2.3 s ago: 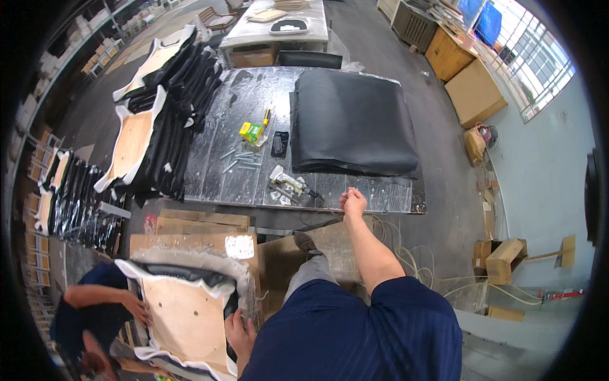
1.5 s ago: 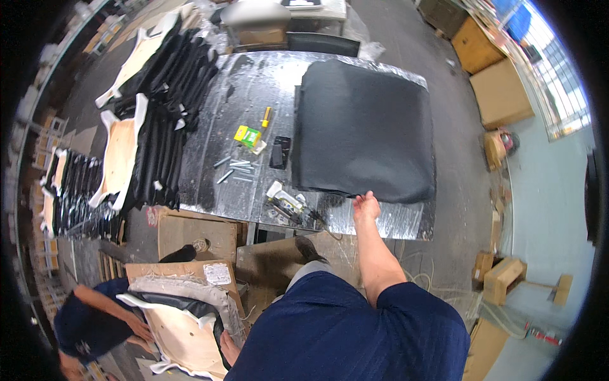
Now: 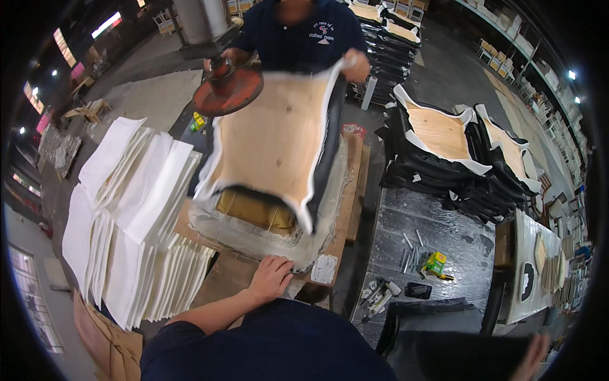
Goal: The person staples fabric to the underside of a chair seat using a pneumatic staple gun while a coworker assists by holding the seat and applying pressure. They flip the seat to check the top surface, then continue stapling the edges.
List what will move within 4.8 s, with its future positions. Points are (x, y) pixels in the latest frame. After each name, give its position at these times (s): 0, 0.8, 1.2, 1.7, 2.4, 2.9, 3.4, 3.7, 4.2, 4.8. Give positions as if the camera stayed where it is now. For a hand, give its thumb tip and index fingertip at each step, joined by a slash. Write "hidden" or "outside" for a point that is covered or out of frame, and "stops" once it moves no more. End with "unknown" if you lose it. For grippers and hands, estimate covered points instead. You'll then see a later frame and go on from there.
black faux leather sheet: hidden (324, 234) (310, 226) (289, 245) (302, 244) (300, 246) (281, 251) (270, 244) (251, 244) (241, 231)
square seat mold with yellow center: (262, 205) (262, 205) (262, 205) (262, 205) (262, 205) (262, 205) (262, 205) (262, 205) (249, 175) (226, 177)
left hand: (293, 276)/(295, 262) (297, 283)/(289, 259) (302, 273)/(300, 260) (284, 257)/(288, 252) (290, 258)/(294, 254) (285, 259)/(289, 256) (263, 258)/(268, 251) (248, 250)/(252, 242) (215, 232)/(219, 222) (195, 216)/(198, 216)

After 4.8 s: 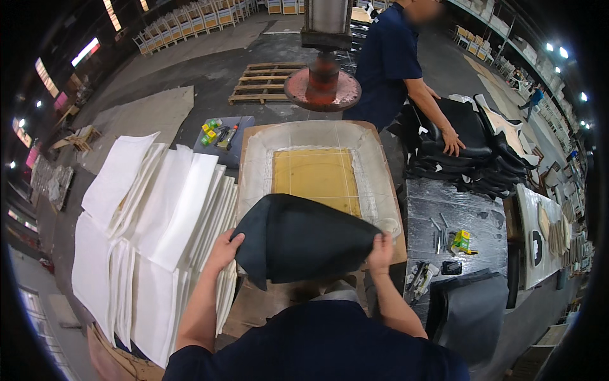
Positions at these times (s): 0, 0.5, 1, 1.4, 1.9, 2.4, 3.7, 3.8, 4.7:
black faux leather sheet: (303, 240) (312, 204) (310, 194) (309, 209) (310, 201) (310, 196) (308, 190) stops
plywood seat board with white foam: (119, 176) (119, 176) (119, 176) (119, 176) (119, 176) (119, 176) (106, 180) (105, 177) (113, 188)
square seat mold with yellow center: (316, 181) (251, 261) stops
left hand: (240, 235)/(241, 235) (223, 155)/(217, 158) (238, 119)/(233, 120) (223, 217)/(222, 216) (231, 226)/(232, 226) (235, 226)/(235, 226) (115, 214)/(114, 206) (109, 208)/(111, 203) (137, 214)/(130, 199)
right hand: (377, 233)/(376, 229) (415, 142)/(417, 141) (377, 116)/(381, 115) (395, 204)/(397, 203) (396, 218)/(395, 223) (397, 219)/(396, 225) (297, 235)/(299, 231) (290, 237)/(292, 234) (280, 240)/(282, 237)

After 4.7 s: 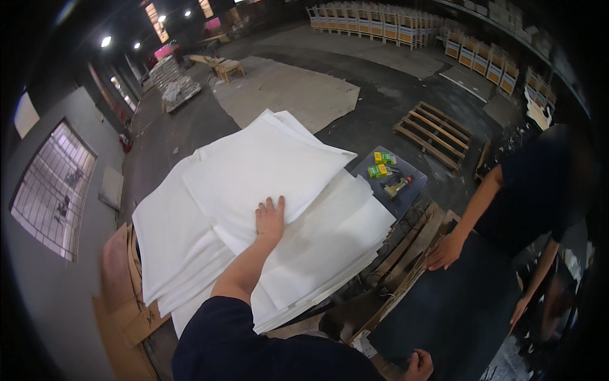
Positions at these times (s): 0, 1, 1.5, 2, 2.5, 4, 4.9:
plywood seat board with white foam: (266, 171) (254, 154) (267, 164) (263, 180) (325, 170) (482, 315) (473, 321)
left hand: (277, 214)/(278, 193) (222, 139)/(211, 126) (187, 98)/(186, 78) (126, 190)/(129, 169) (172, 197)/(185, 186) (415, 284)/(436, 291) (401, 306)/(402, 298)
right hand: (414, 353)/(416, 350) (399, 358)/(399, 355) (297, 327)/(293, 310) (325, 245)/(317, 229) (477, 227)/(434, 204) (518, 350)/(511, 339) (479, 363)/(483, 356)

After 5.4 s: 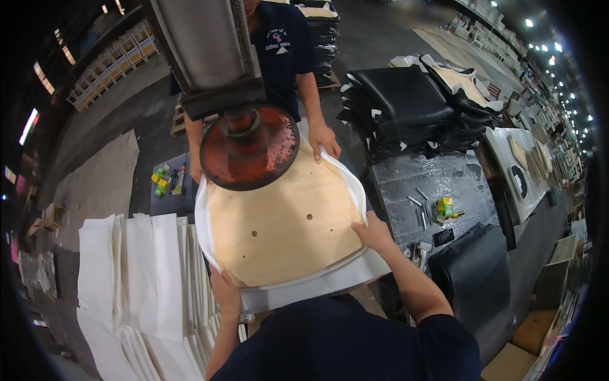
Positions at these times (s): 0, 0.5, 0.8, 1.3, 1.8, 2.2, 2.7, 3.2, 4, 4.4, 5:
plywood seat board with white foam: (283, 214) (271, 216) (269, 214) (285, 218) (275, 217) (271, 217) (272, 215) (275, 216) (274, 216) (272, 217) (278, 214)
left hand: (223, 269)/(211, 260) (224, 272)/(210, 266) (209, 270)/(212, 271) (211, 277)/(212, 270) (218, 274)/(218, 272) (212, 273)/(213, 273) (216, 264)/(218, 274) (217, 263)/(223, 270) (217, 267)/(223, 275) (217, 265)/(222, 272) (221, 263)/(218, 275)
right hand: (351, 225)/(364, 217) (353, 226)/(368, 220) (356, 224)/(368, 215) (369, 211)/(371, 210) (374, 215)/(372, 215) (372, 210)/(369, 213) (371, 210)/(367, 209) (375, 207)/(376, 206) (375, 211)/(373, 212) (374, 210)/(374, 215) (365, 215)/(378, 223)

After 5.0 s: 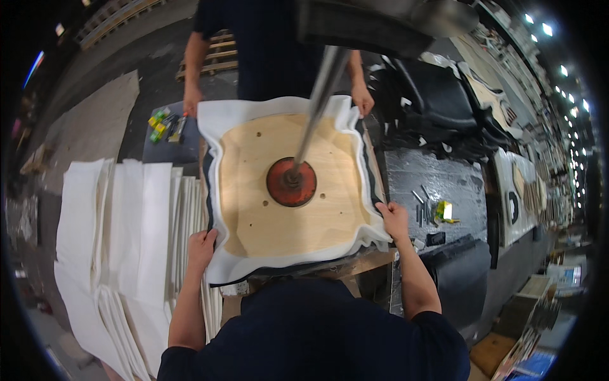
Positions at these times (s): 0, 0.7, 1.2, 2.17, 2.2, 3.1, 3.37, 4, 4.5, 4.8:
black faux leather sheet: (285, 270) (291, 264) (315, 276) (315, 276) (327, 284) (321, 275) (314, 279) (266, 271) (217, 264) (270, 266)
left hand: (216, 228)/(210, 240) (210, 225)/(205, 240) (262, 207)/(258, 187) (288, 252)/(294, 256) (298, 256)/(304, 260) (367, 228)/(370, 234) (373, 227)/(371, 235) (207, 261)/(210, 261) (232, 243)/(236, 257) (218, 248)/(221, 264)
right hand: (376, 203)/(385, 214) (374, 204)/(382, 212) (323, 192)/(332, 174) (388, 224)/(384, 229) (386, 226)/(382, 233) (369, 230)/(369, 238) (376, 226)/(377, 239) (294, 263)/(289, 276) (244, 249)/(240, 268) (234, 254)/(239, 271)

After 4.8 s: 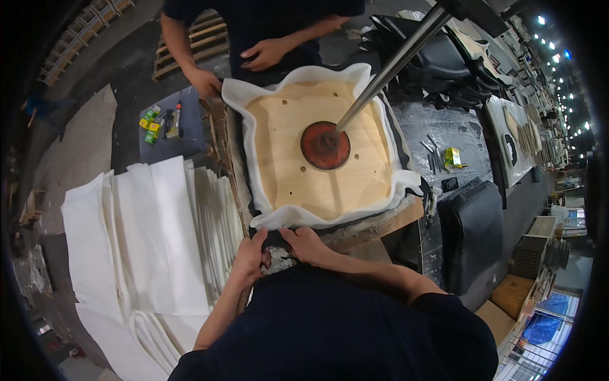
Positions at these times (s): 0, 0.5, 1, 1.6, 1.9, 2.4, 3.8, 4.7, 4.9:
black faux leather sheet: (328, 231) (318, 235) (331, 231) (334, 229) (342, 226) (341, 227) (354, 220) (382, 199) (380, 196)
plywood seat board with white foam: (322, 148) (322, 148) (322, 148) (322, 148) (322, 148) (322, 148) (322, 148) (338, 147) (340, 149)
left hand: (263, 228)/(269, 245) (308, 232)/(319, 251) (315, 225)/(327, 238) (318, 223)/(328, 244) (318, 222)/(331, 239) (349, 207)/(365, 217) (363, 205)/(375, 219) (366, 213)/(364, 206) (366, 221)/(364, 214)
right hand: (281, 230)/(289, 247) (332, 236)/(327, 230) (342, 231)/(337, 225) (342, 227)/(339, 222) (376, 212)/(372, 206) (369, 211)/(366, 207) (395, 196)/(389, 195) (459, 215)/(456, 215) (437, 211)/(438, 210)

